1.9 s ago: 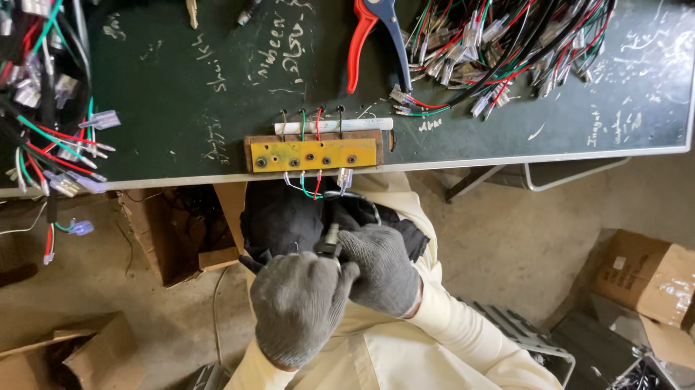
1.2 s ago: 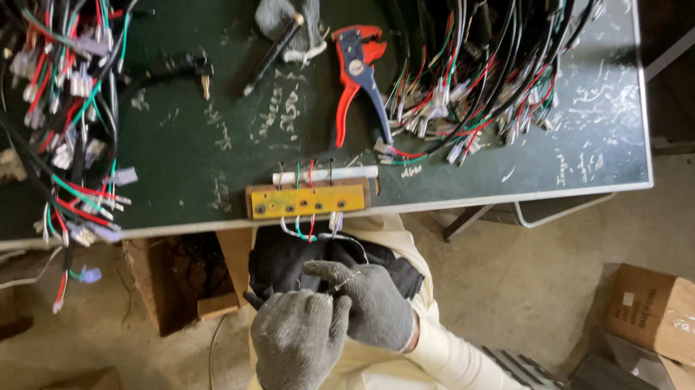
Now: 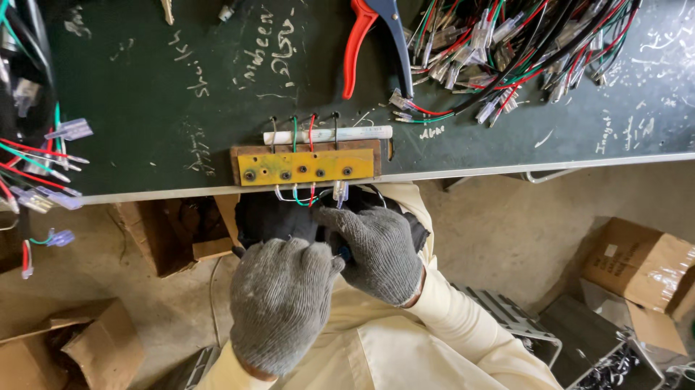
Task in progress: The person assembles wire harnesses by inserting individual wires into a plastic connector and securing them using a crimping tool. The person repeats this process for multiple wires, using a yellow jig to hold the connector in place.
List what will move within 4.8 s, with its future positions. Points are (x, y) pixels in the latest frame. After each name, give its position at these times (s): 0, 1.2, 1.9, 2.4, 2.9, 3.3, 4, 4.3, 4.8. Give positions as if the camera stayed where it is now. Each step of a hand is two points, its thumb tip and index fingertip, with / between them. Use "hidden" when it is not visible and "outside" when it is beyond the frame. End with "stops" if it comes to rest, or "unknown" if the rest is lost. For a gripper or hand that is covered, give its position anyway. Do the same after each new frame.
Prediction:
black wire harness with key switch: (335, 208) (424, 297) hidden hidden hidden hidden hidden hidden hidden
black wire harness with key switch: hidden hidden hidden hidden hidden (372, 261) (347, 240) (348, 256) (347, 250)
left hand: (342, 265)/(326, 261) (407, 296)/(400, 273) (294, 158)/(283, 137) unknown
right hand: (334, 248)/(318, 215) (498, 374)/(488, 317) (439, 168)/(453, 148) (425, 146)/(433, 133) (456, 173)/(457, 135) (543, 231)/(490, 222) (369, 241)/(348, 224) (381, 236)/(350, 227) (364, 244)/(357, 233)

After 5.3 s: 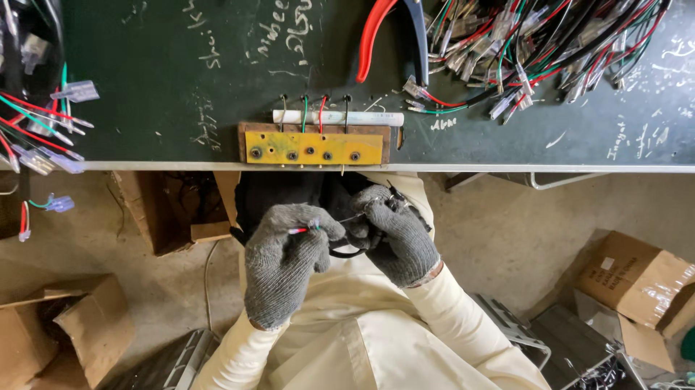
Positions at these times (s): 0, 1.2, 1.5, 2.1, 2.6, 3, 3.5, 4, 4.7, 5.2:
black wire harness with key switch: (350, 233) (367, 229) (364, 232) (364, 233) (363, 231) (362, 229) (351, 214) (350, 203) (345, 190) (344, 190)
left hand: (317, 230)/(318, 220) (336, 230)/(329, 225) (331, 230)/(327, 227) (329, 232)/(323, 230) (326, 229)/(322, 226) (326, 227)/(322, 223) (316, 216)/(316, 209) (315, 217)/(313, 211) (298, 188)/(291, 194) (296, 180)/(289, 187)
right hand: (376, 209)/(366, 206) (353, 231)/(358, 219) (348, 236)/(356, 222) (349, 235)/(354, 225) (353, 236)/(357, 223) (341, 233)/(346, 223) (353, 203)/(344, 201) (343, 191)/(336, 194) (340, 188)/(342, 176) (339, 189)/(341, 177)

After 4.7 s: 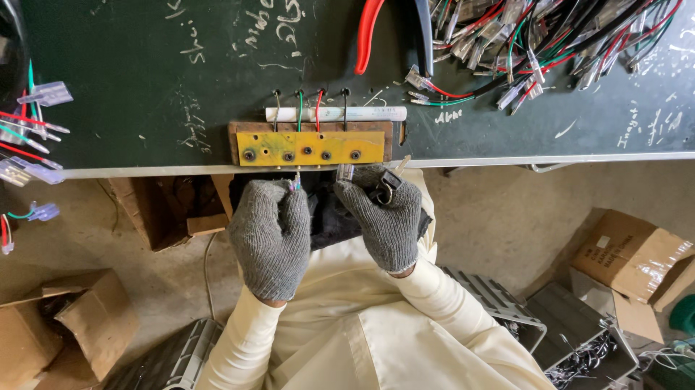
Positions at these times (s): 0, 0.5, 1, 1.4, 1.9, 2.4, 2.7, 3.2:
black wire harness with key switch: (347, 190) (346, 189) (343, 190) (344, 190) (344, 190) (346, 190) (353, 198) (336, 214)
left hand: (298, 190)/(291, 196) (296, 182)/(289, 189) (283, 186)/(276, 196) (279, 178)/(271, 188) (315, 195)/(303, 190) (324, 177)/(309, 193) (342, 199)/(318, 195) (357, 256)/(337, 250)
right hand: (342, 186)/(343, 174) (340, 187)/(342, 175) (340, 188)/(341, 174) (340, 188)/(340, 176) (339, 188)/(339, 174) (339, 190)/(339, 178) (343, 209)/(345, 191) (323, 266)/(319, 244)

